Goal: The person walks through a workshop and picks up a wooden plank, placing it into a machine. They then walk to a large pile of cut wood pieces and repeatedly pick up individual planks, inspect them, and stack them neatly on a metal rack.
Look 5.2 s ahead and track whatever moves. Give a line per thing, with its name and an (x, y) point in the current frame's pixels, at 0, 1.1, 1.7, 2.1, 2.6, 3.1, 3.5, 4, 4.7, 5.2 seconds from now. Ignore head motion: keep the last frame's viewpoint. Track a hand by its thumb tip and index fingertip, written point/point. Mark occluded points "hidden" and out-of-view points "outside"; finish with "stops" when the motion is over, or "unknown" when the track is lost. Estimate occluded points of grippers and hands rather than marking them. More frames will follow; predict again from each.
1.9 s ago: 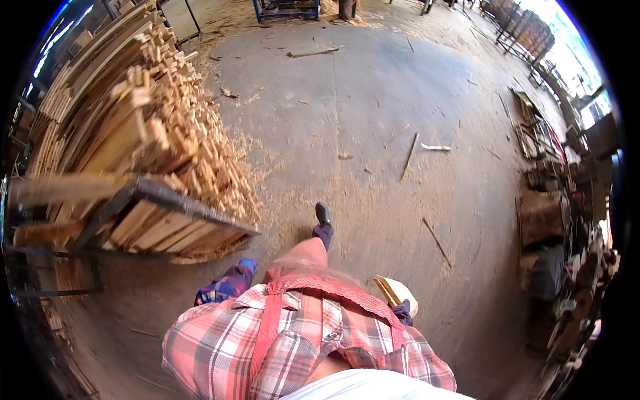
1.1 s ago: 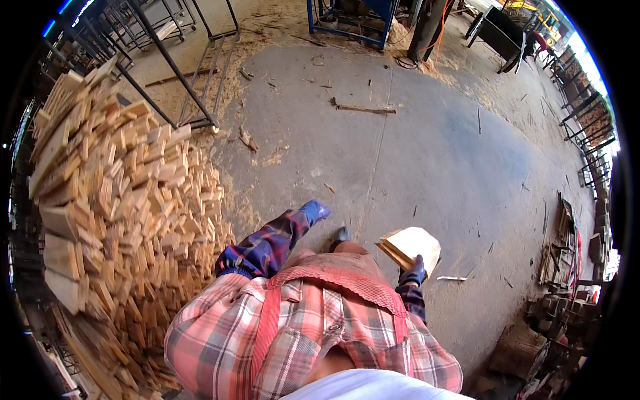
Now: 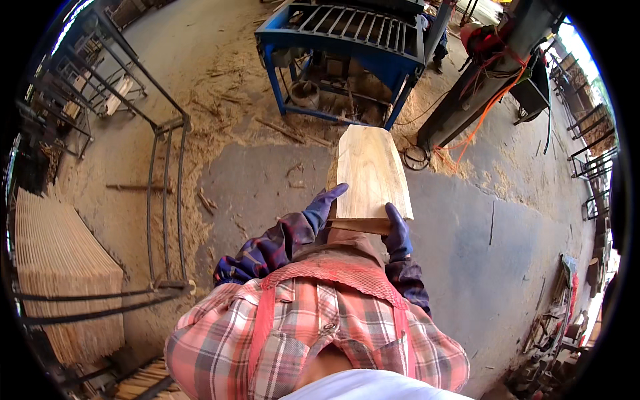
wide pale wooden slab: (371, 175) outside (353, 20) (354, 18) (357, 16) (360, 14) hidden hidden hidden hidden
bark-edged wooden slab: (360, 224) outside outside outside outside outside outside outside (340, 6) outside
left hand: (345, 185)/(350, 186) (303, 0)/(309, 3) (334, 21)/(326, 24) (337, 21)/(332, 21) (344, 19)/(341, 21) (349, 15)/(347, 15) outside/(372, 3) (357, 9)/(363, 16) (327, 22)/(322, 22) (340, 8)/(338, 8)
right hand: (389, 214)/(388, 209) (389, 1)/(389, 2) (368, 19)/(367, 24) (360, 28)/(368, 21) (364, 31)/(369, 22) (366, 24)/(370, 19) (377, 24)/(377, 22) (388, 14)/(385, 17) (340, 27)/(345, 20) (346, 14)/(349, 14)

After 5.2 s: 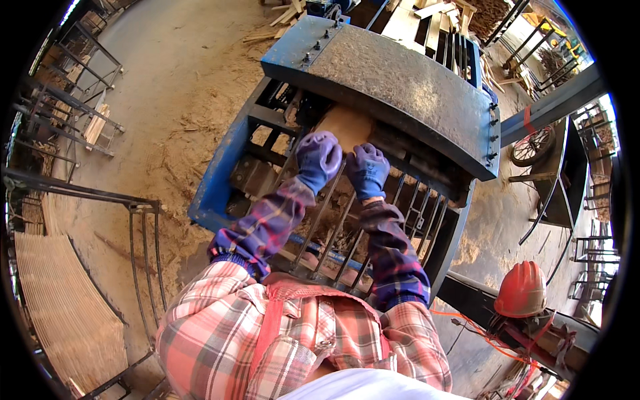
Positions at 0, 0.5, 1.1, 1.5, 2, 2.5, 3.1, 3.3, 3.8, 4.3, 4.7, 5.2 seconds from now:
left hand: (335, 148)/(332, 147) (314, 262)/(313, 258) (249, 316)/(246, 312) (226, 333)/(226, 329) (219, 329)/(221, 327) (227, 335)/(231, 336) (228, 342)/(234, 343) (212, 328)/(217, 328) (184, 299)/(188, 300) (176, 273)/(178, 274) (156, 215)/(157, 217) (139, 181)/(140, 181)
right hand: (347, 157)/(353, 154) (312, 248)/(313, 243) (234, 302)/(236, 297) (237, 255)/(242, 242) (253, 201)/(262, 193) (254, 195)/(260, 190) (252, 200)/(257, 197) (258, 206)/(260, 202) (221, 254)/(224, 252) (169, 213)/(176, 216) (155, 161)/(163, 166) (182, 106)/(181, 109)

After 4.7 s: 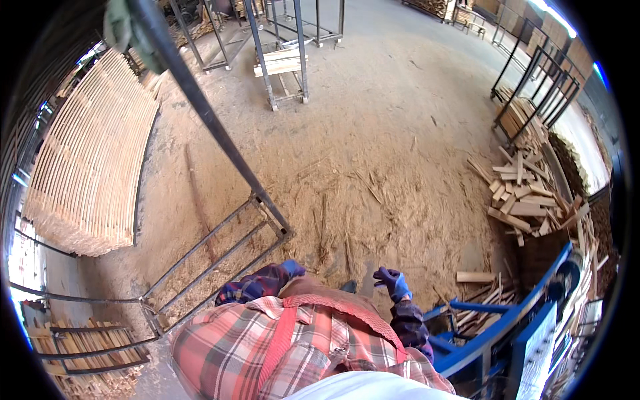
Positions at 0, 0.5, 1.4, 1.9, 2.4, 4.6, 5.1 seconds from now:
wheeled metal rack with short planks: (280, 63) (280, 63) (280, 63) (280, 63) (273, 53) (305, 107) (306, 90)
left hand: (296, 273)/(294, 272) (300, 202)/(299, 203) (368, 101)/(368, 104) (391, 84)/(389, 88) (309, 63)/(309, 62) (411, 43)/(416, 47) (389, 19)/(390, 23)
right hand: (377, 267)/(372, 271) (416, 205)/(413, 205) (446, 97)/(444, 100) (448, 138)/(449, 139) (424, 71)/(422, 74) outside outside

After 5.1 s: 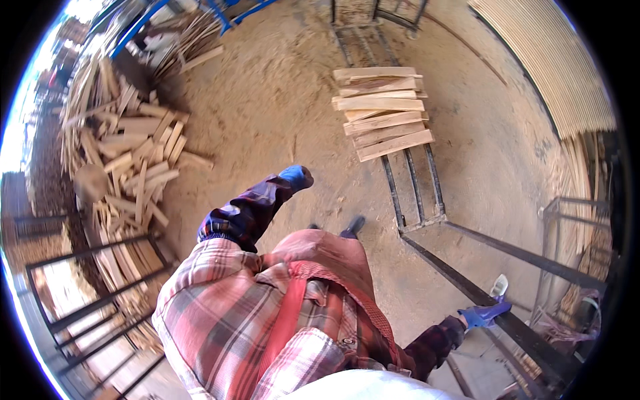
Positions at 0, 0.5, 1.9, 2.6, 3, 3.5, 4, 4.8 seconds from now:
wheeled metal rack with short planks: (385, 115) (414, 193) hidden outside outside (115, 373) (246, 161) (246, 161)
left hand: (310, 183)/(308, 183) (365, 271)/(363, 261) (243, 356)/(245, 357) (216, 342)/(217, 339) (177, 333)/(176, 323) (167, 346)/(165, 338) (221, 352)/(220, 344) (274, 243)/(277, 246)
right hand: (505, 305)/(503, 301) (492, 273)/(505, 266) (129, 348)/(121, 328) (105, 340)/(97, 324) (107, 337)/(101, 320) (97, 333)/(87, 308) (205, 334)/(205, 318) (362, 235)/(361, 235)

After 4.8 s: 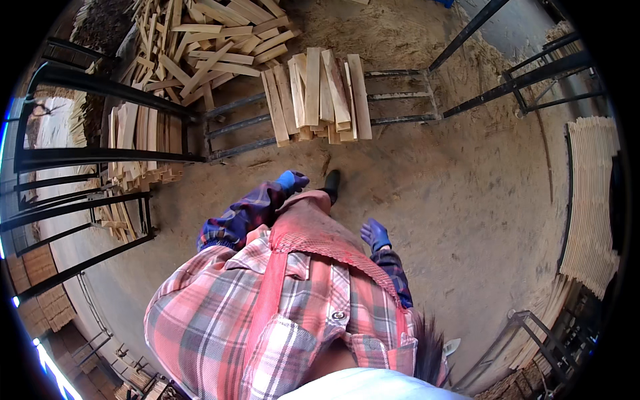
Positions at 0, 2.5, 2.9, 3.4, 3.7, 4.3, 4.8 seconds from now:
short pale wooden plank: outside outside outside (337, 4) outside outside (264, 5)
left hand: (306, 181)/(305, 184) (380, 48)/(384, 48) (419, 48)/(422, 50) (409, 51)/(411, 55) outside/(337, 6) (302, 1)/(307, 2) (286, 3)/(295, 7)
right hand: (371, 221)/(368, 221) (368, 2)/(369, 5) (358, 8)/(360, 4) (346, 10)/(351, 11) outside/(338, 4) outside (277, 8)/(274, 6)

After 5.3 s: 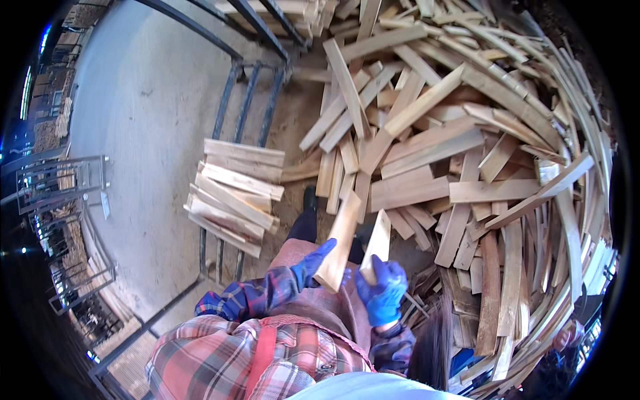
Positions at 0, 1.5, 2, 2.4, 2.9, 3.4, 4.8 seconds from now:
short pale wooden plank: (338, 240) (460, 196) (416, 195) (426, 217) (393, 193) (353, 133) hidden
flat pale wooden plank: (493, 190) (466, 198) (435, 199) (445, 224) (411, 203) (356, 136) hidden
long pale wooden plank: (540, 192) (540, 192) (556, 182) (443, 226) (414, 210) (361, 140) hidden
broad pale wooden plank: (568, 225) (568, 225) (568, 225) (568, 225) (551, 236) (374, 145) hidden
left hand: (340, 248)/(351, 255) (403, 214)/(402, 191) (396, 237)/(398, 222) (413, 260)/(416, 225) (402, 222)/(407, 227) (357, 167)/(368, 164) (508, 225)/(503, 194)
right hand: (362, 272)/(376, 258) (416, 209)/(414, 209) (516, 200)/(531, 211) (461, 226)/(455, 219) (541, 237)/(540, 227) (338, 202)/(374, 179) (493, 238)/(481, 231)

